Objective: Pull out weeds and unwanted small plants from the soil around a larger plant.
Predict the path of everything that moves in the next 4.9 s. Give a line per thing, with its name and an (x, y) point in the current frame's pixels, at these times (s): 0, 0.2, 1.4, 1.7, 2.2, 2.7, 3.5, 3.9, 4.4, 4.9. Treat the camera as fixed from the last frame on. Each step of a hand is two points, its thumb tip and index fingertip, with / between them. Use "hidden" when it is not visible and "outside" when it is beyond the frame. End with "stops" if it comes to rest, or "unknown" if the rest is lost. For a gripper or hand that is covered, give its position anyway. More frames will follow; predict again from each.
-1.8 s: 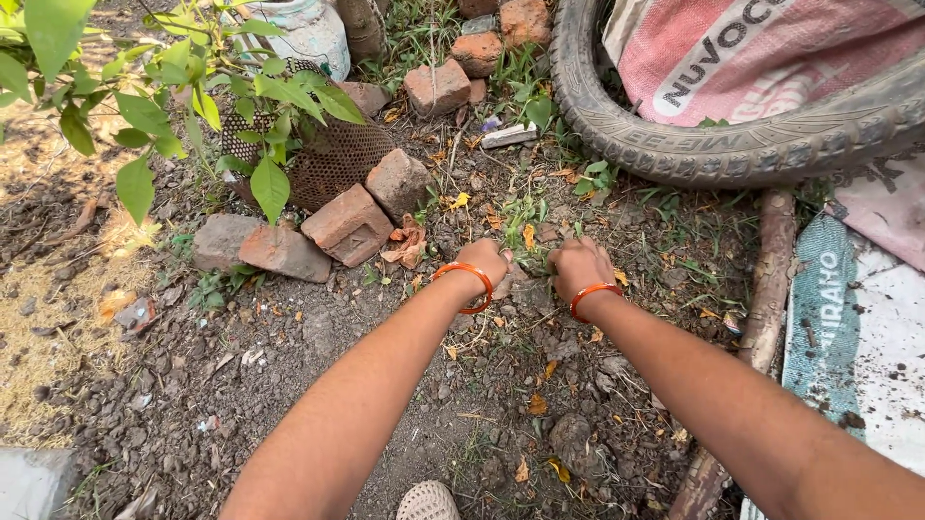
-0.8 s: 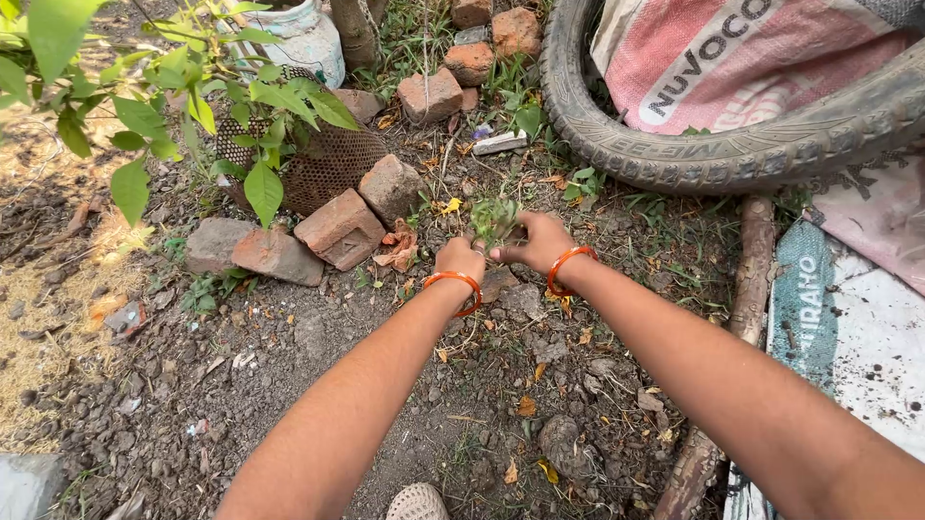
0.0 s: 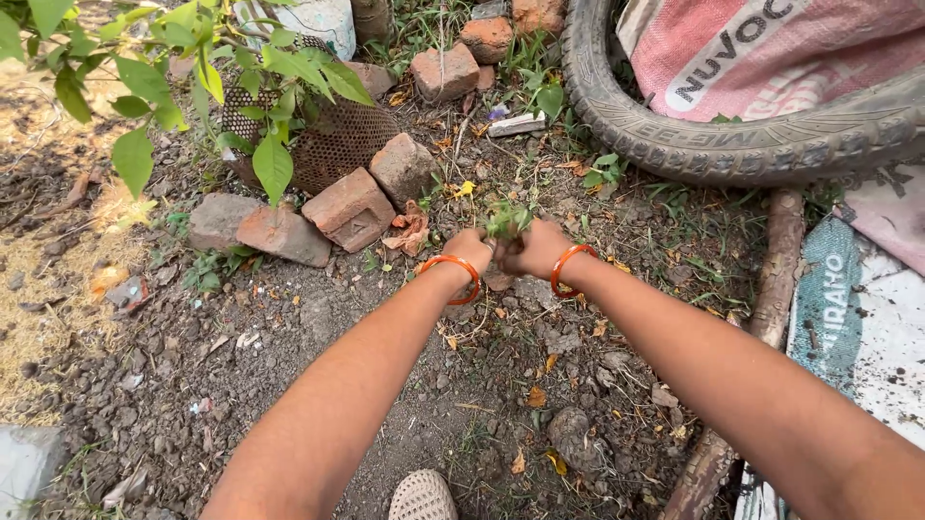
bunch of green weeds: (504, 224) (507, 232) (466, 231) (467, 226) (480, 242) (481, 247) (478, 247) (488, 254) (526, 224) (577, 246)
left hand: (493, 241)/(491, 241) (493, 254)/(488, 258) (468, 252)/(475, 269) (480, 250)/(481, 263) (468, 261)/(461, 272) (470, 265)/(460, 278) (472, 263)/(464, 273) (479, 274)/(477, 277) (519, 251)/(519, 258) (586, 266)/(583, 277)
right hand: (506, 269)/(503, 264) (506, 259)/(507, 247) (502, 271)/(513, 276) (484, 273)/(490, 271) (512, 340)/(522, 322) (520, 334)/(525, 324) (490, 275)/(503, 273) (491, 281)/(497, 262) (685, 249)/(688, 241) (732, 295)/(729, 273)

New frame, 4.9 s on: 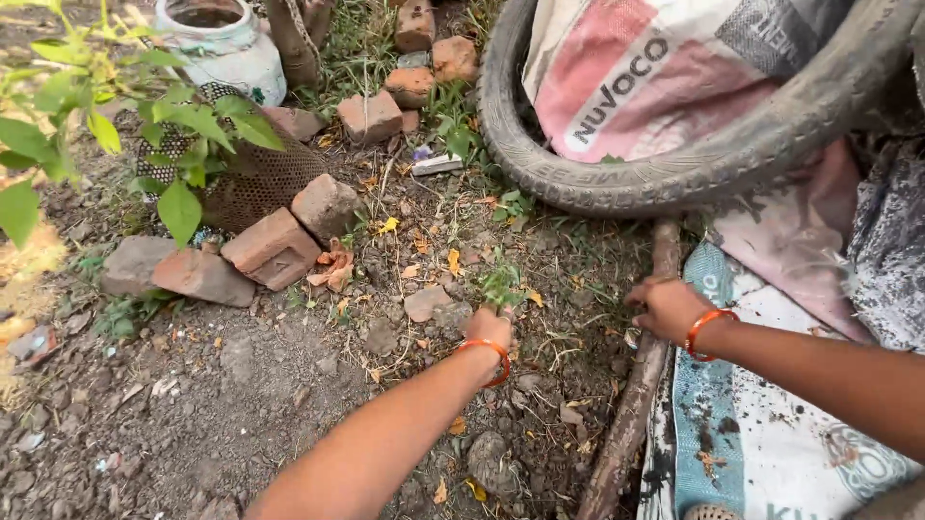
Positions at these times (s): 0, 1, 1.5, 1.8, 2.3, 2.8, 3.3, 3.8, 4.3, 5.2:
bunch of green weeds: (500, 286) (521, 276) (523, 280) (525, 283) (528, 293) (529, 295) (510, 280) (532, 290) (510, 285) (513, 283)
left hand: (509, 304)/(508, 315) (529, 288)/(539, 305) (533, 297)/(542, 314) (533, 302)/(539, 317) (533, 312)/(537, 330) (534, 310)/(542, 328) (514, 296)/(523, 302) (540, 309)/(540, 322) (514, 297)/(517, 312) (517, 298)/(522, 314)
right hand: (635, 322)/(631, 302) (554, 298)/(556, 301) (556, 301)/(554, 306) (560, 300)/(567, 303) (629, 272)/(625, 272) (623, 267)/(622, 270) (542, 316)/(545, 315) (549, 317)/(554, 296) (581, 279)/(581, 255) (588, 275)/(602, 265)

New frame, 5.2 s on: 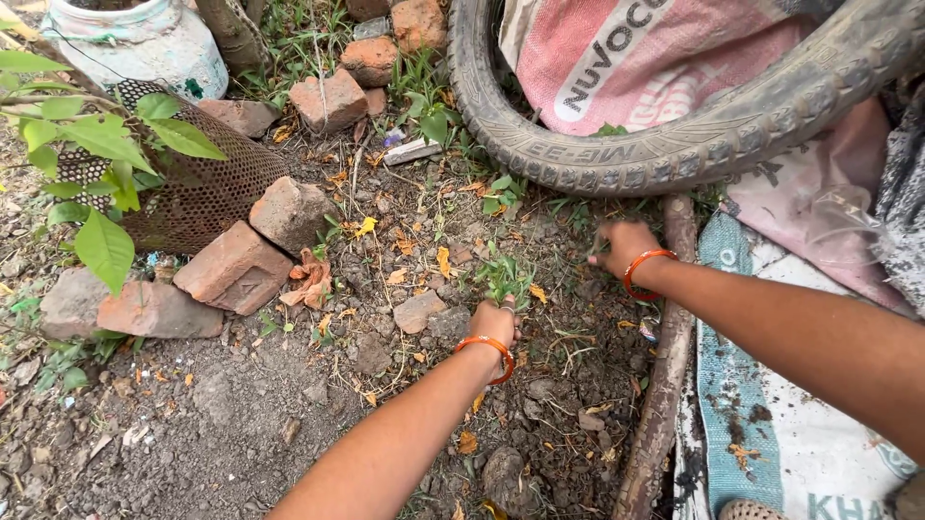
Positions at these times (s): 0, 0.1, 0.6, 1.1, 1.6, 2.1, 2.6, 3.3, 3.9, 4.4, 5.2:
bunch of green weeds: (504, 279) (505, 278) (513, 277) (519, 278) (521, 278) (503, 269) (503, 260) (498, 253) (501, 256) (517, 256) (520, 273)
left hand: (510, 296)/(517, 312) (512, 296)/(517, 311) (525, 302)/(534, 303) (531, 293)/(529, 307) (526, 292)/(525, 303) (512, 280)/(521, 293) (525, 278)/(523, 292) (508, 271)/(510, 288) (507, 273)/(517, 292) (535, 273)/(549, 291) (525, 293)/(529, 298)
right hand: (588, 261)/(602, 248) (586, 264)/(600, 252) (532, 338)/(536, 326) (583, 250)/(580, 246) (562, 272)/(562, 254) (569, 326)/(567, 320) (545, 276)/(546, 264) (565, 236)/(573, 194) (547, 288)/(535, 281) (558, 286)/(560, 274) (644, 227)/(642, 229)

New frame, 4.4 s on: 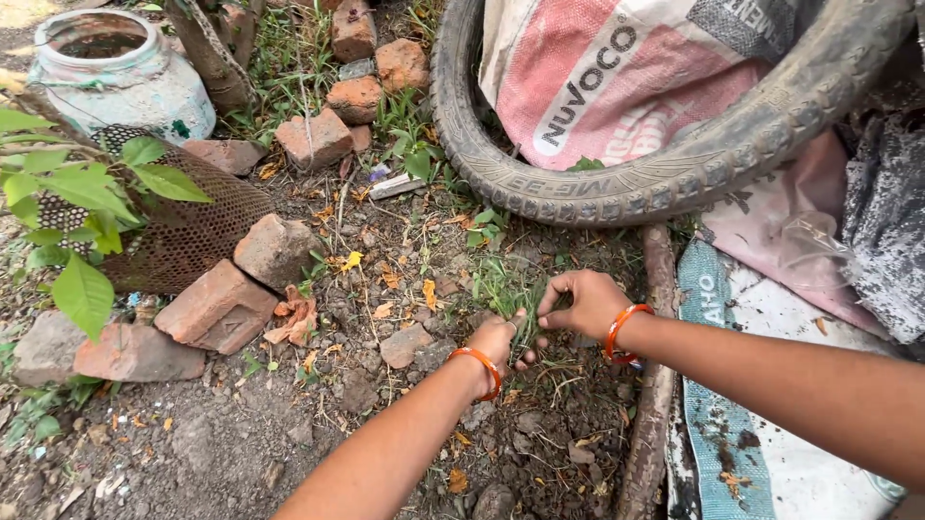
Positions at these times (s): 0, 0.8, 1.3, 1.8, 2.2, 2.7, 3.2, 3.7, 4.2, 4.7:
bunch of green weeds: (504, 293) (509, 309) (499, 307) (476, 294) (499, 289) (492, 302) (485, 302) (477, 314) (476, 305) (484, 304)
left hand: (523, 309)/(537, 326) (513, 329)/(518, 334) (504, 324)/(510, 333) (503, 307)/(516, 313) (518, 303)/(520, 321) (499, 319)/(504, 324) (493, 318)/(497, 323) (487, 325)/(496, 340) (484, 314)/(493, 325) (500, 316)/(494, 321)
right hand: (545, 323)/(547, 311) (627, 262)/(626, 264) (608, 275)/(613, 268) (500, 314)/(504, 307) (523, 323)/(533, 296) (576, 271)/(576, 252) (573, 273)/(578, 265) (569, 274)/(569, 259) (533, 309)/(538, 300) (510, 330)/(515, 320)

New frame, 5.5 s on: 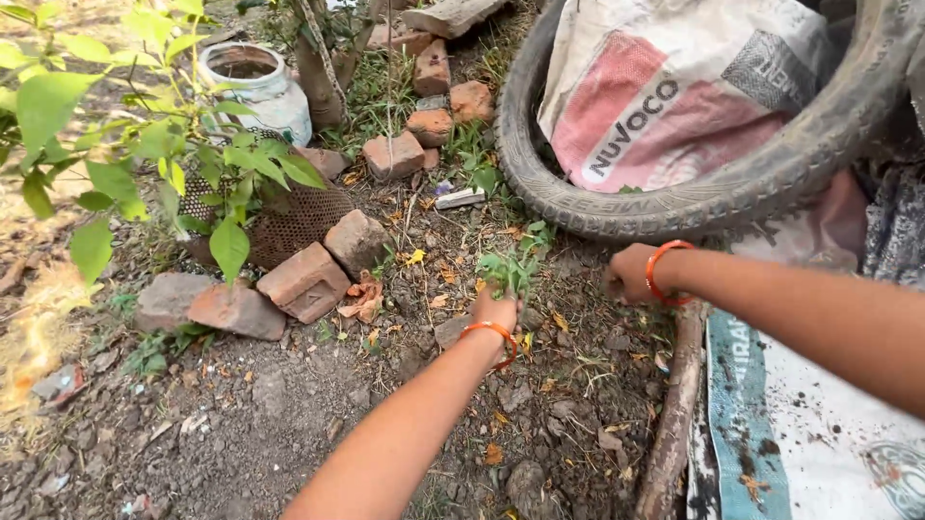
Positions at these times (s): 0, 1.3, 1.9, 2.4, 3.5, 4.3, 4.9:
bunch of green weeds: (509, 272) (474, 282) (489, 285) (488, 290) (476, 292) (471, 295) (463, 306)
left hand: (515, 292)/(516, 285) (495, 294)/(490, 292) (506, 300)/(493, 298) (500, 302)/(503, 307) (490, 303)/(488, 300) (478, 311)/(484, 320) (472, 319)/(477, 323)
right hand: (626, 300)/(614, 295) (512, 301)/(510, 293) (509, 309)/(518, 295) (561, 273)/(564, 268) (531, 303)/(537, 300) (495, 319)/(504, 301) (525, 303)/(507, 297)

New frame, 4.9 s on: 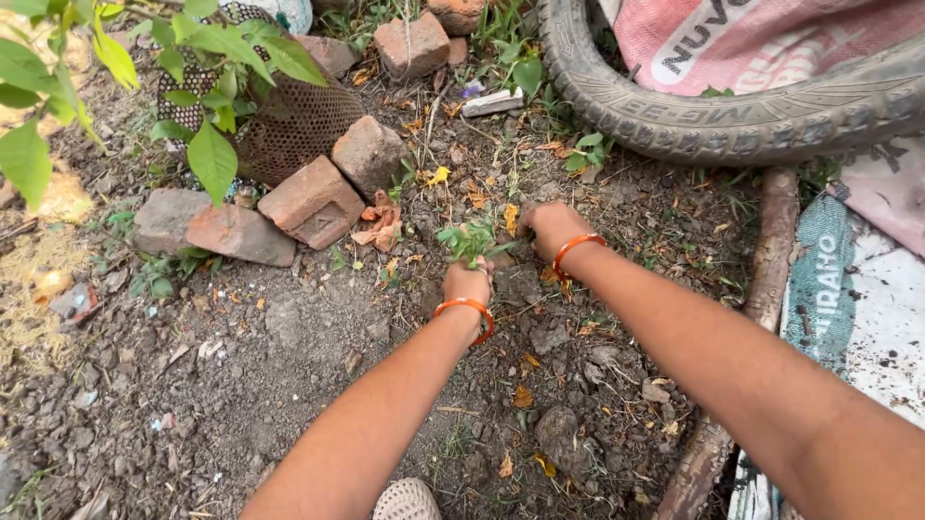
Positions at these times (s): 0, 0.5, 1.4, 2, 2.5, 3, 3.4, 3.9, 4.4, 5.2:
bunch of green weeds: (471, 241) (468, 239) (472, 236) (486, 236) (470, 211) (464, 193) (474, 201) (490, 208) (567, 224) (582, 249)
left hand: (481, 256)/(487, 260) (480, 257)/(485, 260) (480, 248)/(493, 257) (501, 254)/(503, 265) (492, 226)/(494, 240) (484, 210)/(494, 221) (491, 219)/(500, 232) (505, 224)/(512, 241) (588, 240)/(594, 255) (603, 270)/(599, 294)
right hand: (543, 239)/(522, 232) (537, 238)/(535, 225) (538, 238)/(533, 231) (521, 265)/(537, 250) (571, 198)/(581, 193) (563, 211)/(564, 199) (570, 202)/(567, 197) (587, 195)/(582, 192) (683, 278)/(674, 270) (616, 282)/(626, 250)

